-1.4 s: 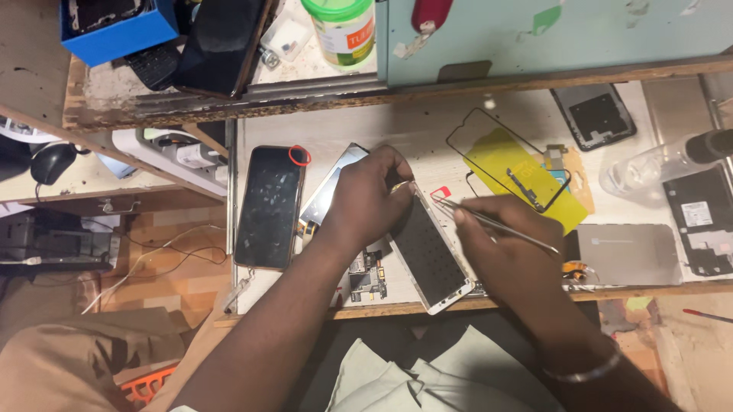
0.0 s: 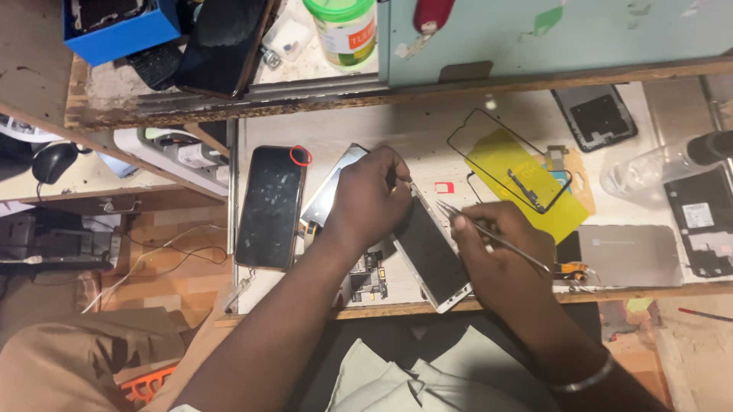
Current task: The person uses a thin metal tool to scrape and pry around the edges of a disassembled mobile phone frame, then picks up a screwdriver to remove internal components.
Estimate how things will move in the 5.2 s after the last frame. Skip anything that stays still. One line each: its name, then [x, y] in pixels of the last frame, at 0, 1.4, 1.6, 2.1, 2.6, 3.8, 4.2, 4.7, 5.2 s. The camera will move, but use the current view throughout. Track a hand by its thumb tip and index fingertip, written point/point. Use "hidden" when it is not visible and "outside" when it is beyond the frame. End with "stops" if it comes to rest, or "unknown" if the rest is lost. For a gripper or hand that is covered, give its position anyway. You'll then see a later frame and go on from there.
thin metal tweezers: [495, 237] [495, 249] [495, 250] [497, 238] [500, 242] [500, 236] [493, 233] [469, 210] [483, 216]
right hand: [456, 221]/[466, 216] [458, 229]/[468, 223] [457, 229]/[466, 224] [458, 224]/[468, 214] [460, 229]/[469, 218] [459, 220]/[461, 205] [451, 220]/[453, 208] [439, 198]/[436, 185] [447, 201]/[445, 194]

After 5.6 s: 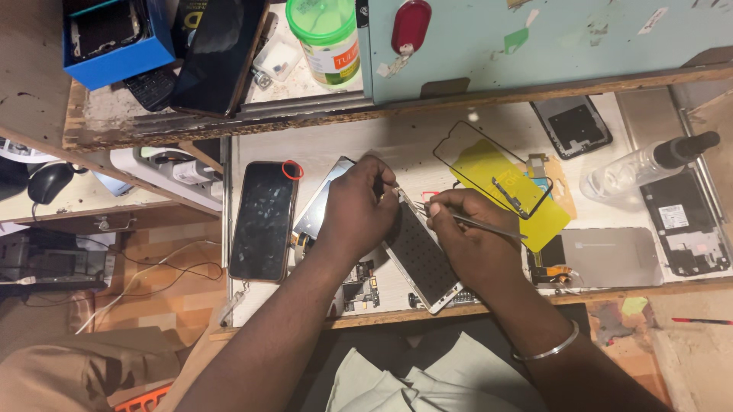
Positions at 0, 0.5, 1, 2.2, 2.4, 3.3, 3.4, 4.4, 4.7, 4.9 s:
thin metal tweezers: [470, 222] [473, 222] [466, 222] [457, 203] [476, 224] [481, 254] [480, 254] [449, 218] [493, 255] [488, 266]
right hand: [434, 209]/[434, 204] [434, 209]/[435, 203] [429, 210]/[432, 202] [418, 195]/[419, 186] [443, 215]/[443, 206] [455, 244]/[462, 233] [455, 244]/[462, 233] [434, 212]/[437, 202] [462, 241]/[468, 226] [463, 254]/[465, 240]

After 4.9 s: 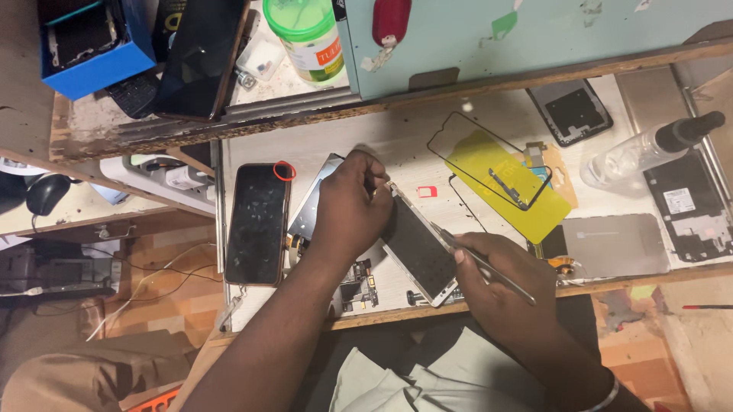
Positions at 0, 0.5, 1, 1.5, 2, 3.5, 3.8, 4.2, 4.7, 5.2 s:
thin metal tweezers: [484, 264] [480, 265] [471, 279] [443, 246] [479, 245] [477, 265] [462, 246] [436, 222] [446, 211] [441, 213]
right hand: [458, 253]/[460, 238] [456, 254]/[456, 242] [449, 260]/[447, 244] [425, 234]/[421, 217] [451, 240]/[452, 224] [454, 254]/[453, 240] [438, 233]/[436, 220] [419, 215]/[417, 203] [419, 206]/[419, 193] [419, 208]/[419, 195]

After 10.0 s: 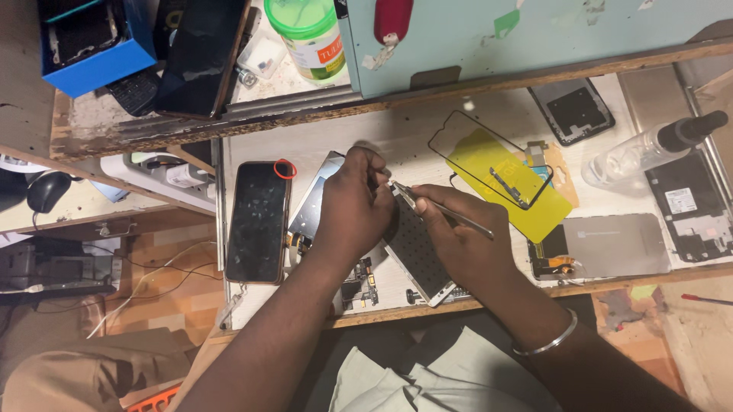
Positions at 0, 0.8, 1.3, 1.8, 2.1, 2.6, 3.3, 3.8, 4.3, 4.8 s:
white phone frame with dark panel: [412, 245] [412, 244] [414, 260] [414, 257] [422, 242] [414, 243] [416, 244] [422, 221] [383, 256] [383, 257]
thin metal tweezers: [444, 209] [448, 213] [461, 235] [469, 233] [476, 223] [494, 244] [488, 245] [485, 231] [492, 242] [488, 248]
left hand: [384, 187]/[377, 165] [385, 186]/[377, 163] [386, 193]/[377, 171] [388, 189]/[380, 168] [393, 180]/[385, 161] [388, 184]/[379, 164] [389, 189]/[380, 163] [396, 191]/[395, 157] [396, 192]/[404, 177] [397, 192]/[404, 175]
right hand: [420, 205]/[416, 192] [425, 206]/[423, 191] [436, 223]/[435, 215] [442, 217]/[442, 212] [448, 211]/[448, 206] [461, 230]/[463, 215] [457, 230]/[458, 217] [455, 226]/[460, 202] [466, 231]/[466, 210] [459, 237]/[457, 218]

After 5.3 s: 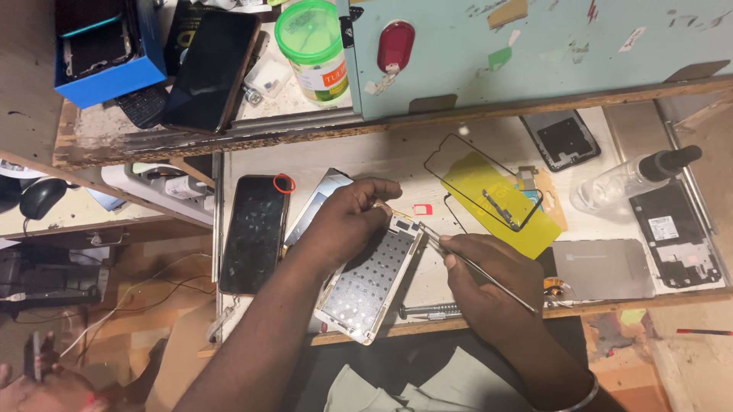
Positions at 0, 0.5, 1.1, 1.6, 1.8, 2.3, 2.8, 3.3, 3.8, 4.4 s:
white phone frame with dark panel: [372, 276] [371, 276] [373, 275] [381, 275] [381, 271] [379, 261] [378, 259] stops
thin metal tweezers: [480, 270] [479, 262] [490, 258] [480, 258] [482, 260] [485, 263] [484, 257] stops
left hand: [389, 213]/[399, 194] [390, 213]/[400, 193] [389, 211]/[395, 191] [403, 223]/[392, 190] [399, 227]/[390, 185] [392, 215]/[386, 198] [388, 213]/[388, 194] [386, 210]/[387, 202] [385, 223]/[386, 195] [388, 213]/[389, 196]
right hand: [451, 259]/[446, 239] [451, 256]/[446, 238] [460, 246]/[460, 233] [453, 248]/[457, 238] [454, 248]/[458, 239] [456, 247]/[463, 241] [457, 244]/[464, 241] [452, 244]/[458, 237] [454, 239]/[461, 234] [456, 240]/[464, 239]

